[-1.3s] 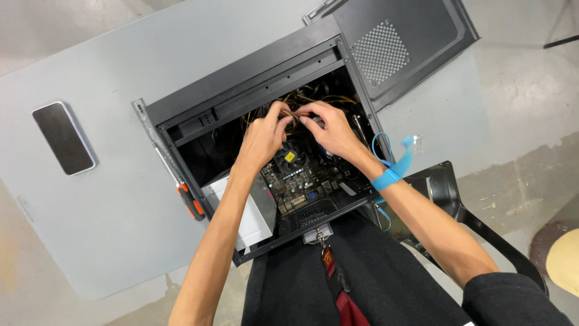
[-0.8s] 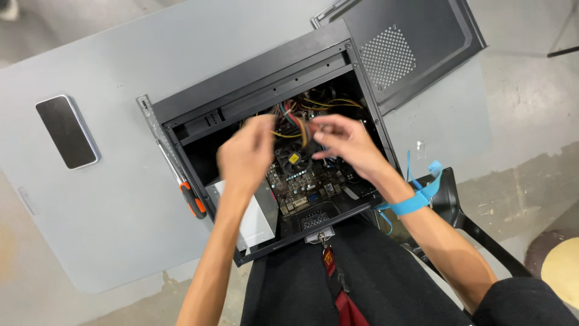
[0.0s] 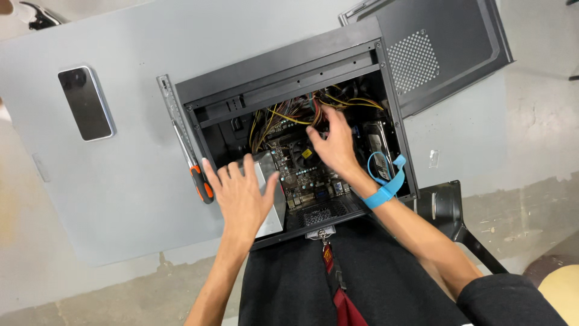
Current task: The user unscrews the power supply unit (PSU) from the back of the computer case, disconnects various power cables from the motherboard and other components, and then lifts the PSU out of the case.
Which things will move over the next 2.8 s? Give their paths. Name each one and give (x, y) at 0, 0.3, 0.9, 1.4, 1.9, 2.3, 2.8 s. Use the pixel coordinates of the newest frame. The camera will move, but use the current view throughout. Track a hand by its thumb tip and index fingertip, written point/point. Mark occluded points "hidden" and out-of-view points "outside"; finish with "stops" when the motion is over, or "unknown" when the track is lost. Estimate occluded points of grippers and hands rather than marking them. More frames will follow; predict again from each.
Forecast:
silver power supply unit: (267, 199) (267, 199) (252, 206) (260, 195) (276, 188) (294, 196) (306, 237)
left hand: (276, 177)/(247, 155) (265, 169)/(245, 159) (270, 199)/(253, 159) (280, 182)/(258, 147) (279, 161)/(262, 137) (268, 203)/(270, 133) (258, 241)/(289, 159)
right hand: (309, 129)/(321, 107) (290, 172)/(289, 141) (245, 236)/(268, 174) (272, 203)/(278, 166) (291, 194)/(286, 162) (319, 199)/(300, 174) (324, 265)/(313, 190)

